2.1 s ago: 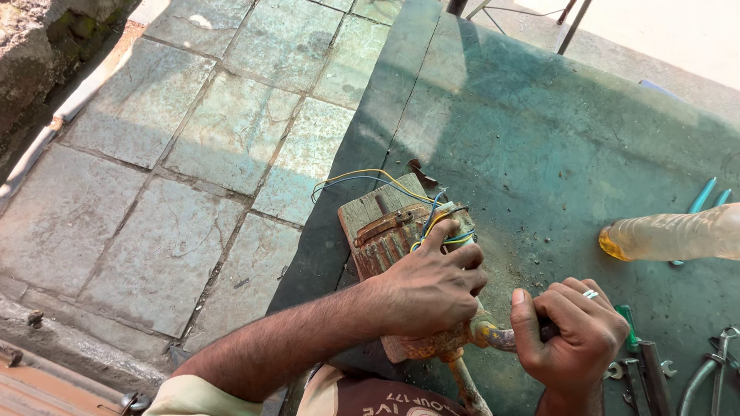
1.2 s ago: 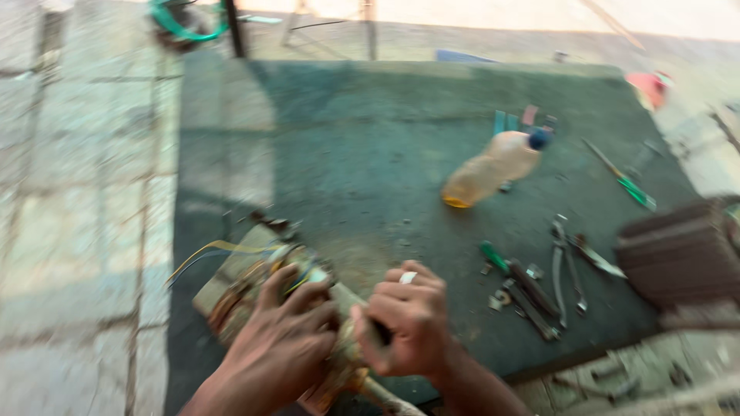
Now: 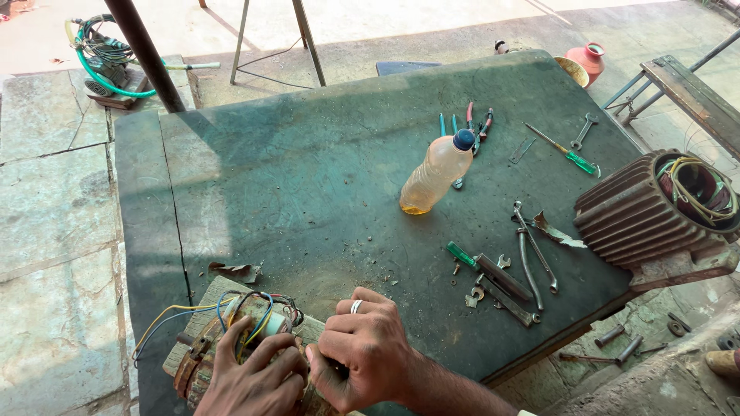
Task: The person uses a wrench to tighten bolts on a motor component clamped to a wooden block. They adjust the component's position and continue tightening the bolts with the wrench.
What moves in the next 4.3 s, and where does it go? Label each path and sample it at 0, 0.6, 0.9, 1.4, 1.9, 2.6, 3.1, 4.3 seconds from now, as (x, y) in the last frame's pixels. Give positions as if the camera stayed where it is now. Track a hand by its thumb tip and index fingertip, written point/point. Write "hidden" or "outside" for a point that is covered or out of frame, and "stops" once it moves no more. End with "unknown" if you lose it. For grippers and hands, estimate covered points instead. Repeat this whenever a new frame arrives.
left hand: (299, 380)/(299, 380) (300, 398)/(297, 394) (301, 381)/(298, 380) (303, 385)/(295, 388) (301, 392)/(305, 392) (300, 395)/(309, 385) (298, 375)/(296, 372) (304, 377)/(298, 374)
right hand: (316, 352)/(342, 362) (318, 350)/(347, 361) (320, 347)/(346, 360) (318, 347)/(346, 358) (319, 344)/(346, 357) (321, 343)/(347, 355) (319, 347)/(348, 358) (458, 288)/(463, 271)

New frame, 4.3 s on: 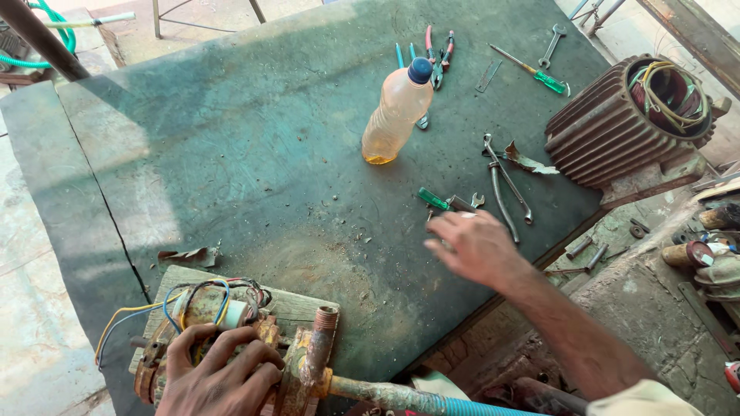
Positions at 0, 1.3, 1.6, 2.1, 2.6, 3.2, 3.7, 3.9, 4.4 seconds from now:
steel ring wrench: hidden (496, 263) (415, 384) outside outside outside outside outside outside
left hand: (276, 380)/(271, 378) (230, 401)/(220, 382) outside outside outside outside outside outside outside/(6, 410)
right hand: (428, 246)/(431, 227) (512, 262)/(522, 259) (462, 333)/(456, 320) outside outside outside outside outside outside

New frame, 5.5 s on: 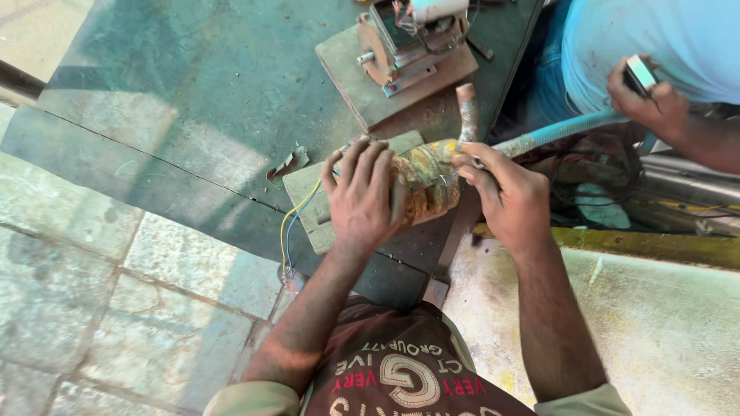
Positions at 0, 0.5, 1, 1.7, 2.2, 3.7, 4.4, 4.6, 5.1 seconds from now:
steel ring wrench: (468, 161) (441, 151) (454, 202) (468, 171) (450, 149) (449, 144) (462, 208) (471, 184) (454, 160)
right hand: (465, 166)/(469, 142) (440, 150)/(439, 121) (451, 214)/(466, 219) (470, 154)/(477, 152) (441, 131)/(450, 129) (440, 128)/(451, 142) (466, 226)/(468, 229) (477, 184)/(479, 175) (452, 151)/(460, 144)

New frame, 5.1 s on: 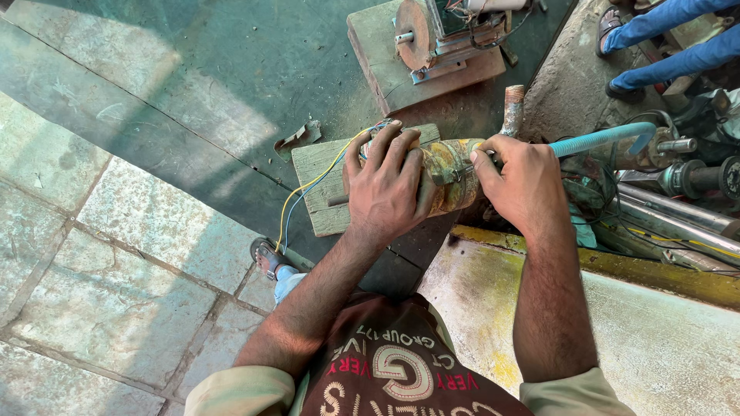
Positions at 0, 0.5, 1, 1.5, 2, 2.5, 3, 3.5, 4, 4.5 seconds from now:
steel ring wrench: (474, 166) (477, 162) (480, 173) (462, 217) (475, 163) (466, 149) (457, 156) (450, 205) (486, 154) (468, 156)
right hand: (476, 157)/(483, 152) (474, 152)/(482, 150) (477, 171)/(491, 179) (469, 250)/(464, 245) (482, 155)/(476, 150) (481, 154)/(471, 141) (465, 137)/(462, 129) (443, 223)/(455, 232) (502, 166)/(500, 152) (473, 150)/(473, 149)

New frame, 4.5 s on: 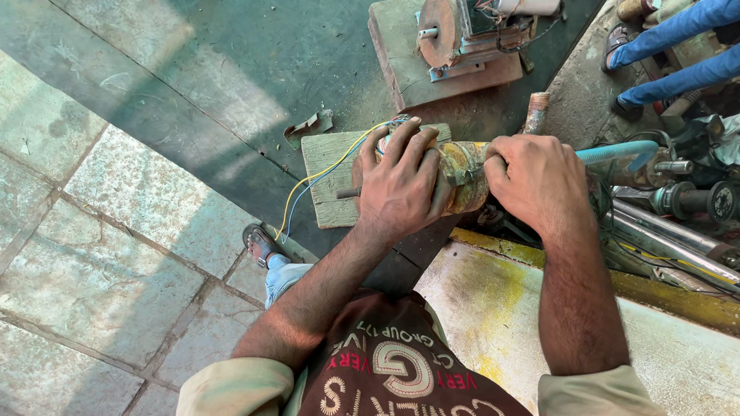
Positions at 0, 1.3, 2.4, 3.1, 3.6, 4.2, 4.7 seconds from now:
steel ring wrench: (486, 163) (500, 175) (443, 226) (492, 174) (468, 213) (495, 178) (462, 202)
right hand: (492, 158)/(491, 156) (512, 170)/(515, 165) (428, 235)/(436, 234) (496, 169)/(501, 164) (464, 223)/(469, 219) (496, 177)/(502, 175) (456, 211)/(462, 216)

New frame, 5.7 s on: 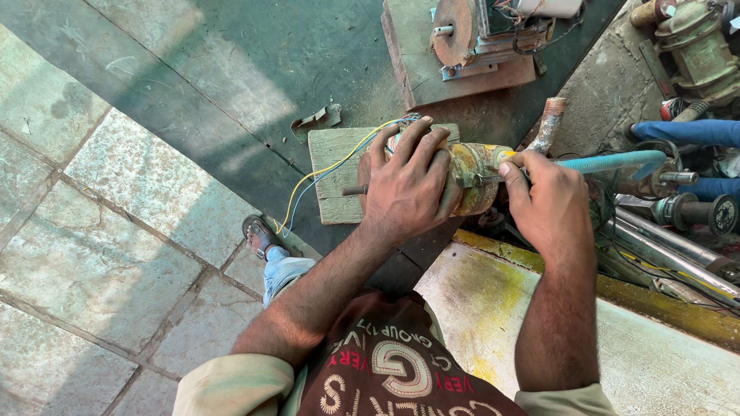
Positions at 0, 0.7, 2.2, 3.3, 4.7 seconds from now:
steel ring wrench: (499, 178) (495, 171) (501, 175) (514, 191) (466, 214)
right hand: (503, 168)/(516, 170) (497, 159)/(508, 160) (501, 165)/(510, 164) (522, 185)/(525, 182) (455, 223)/(455, 237)

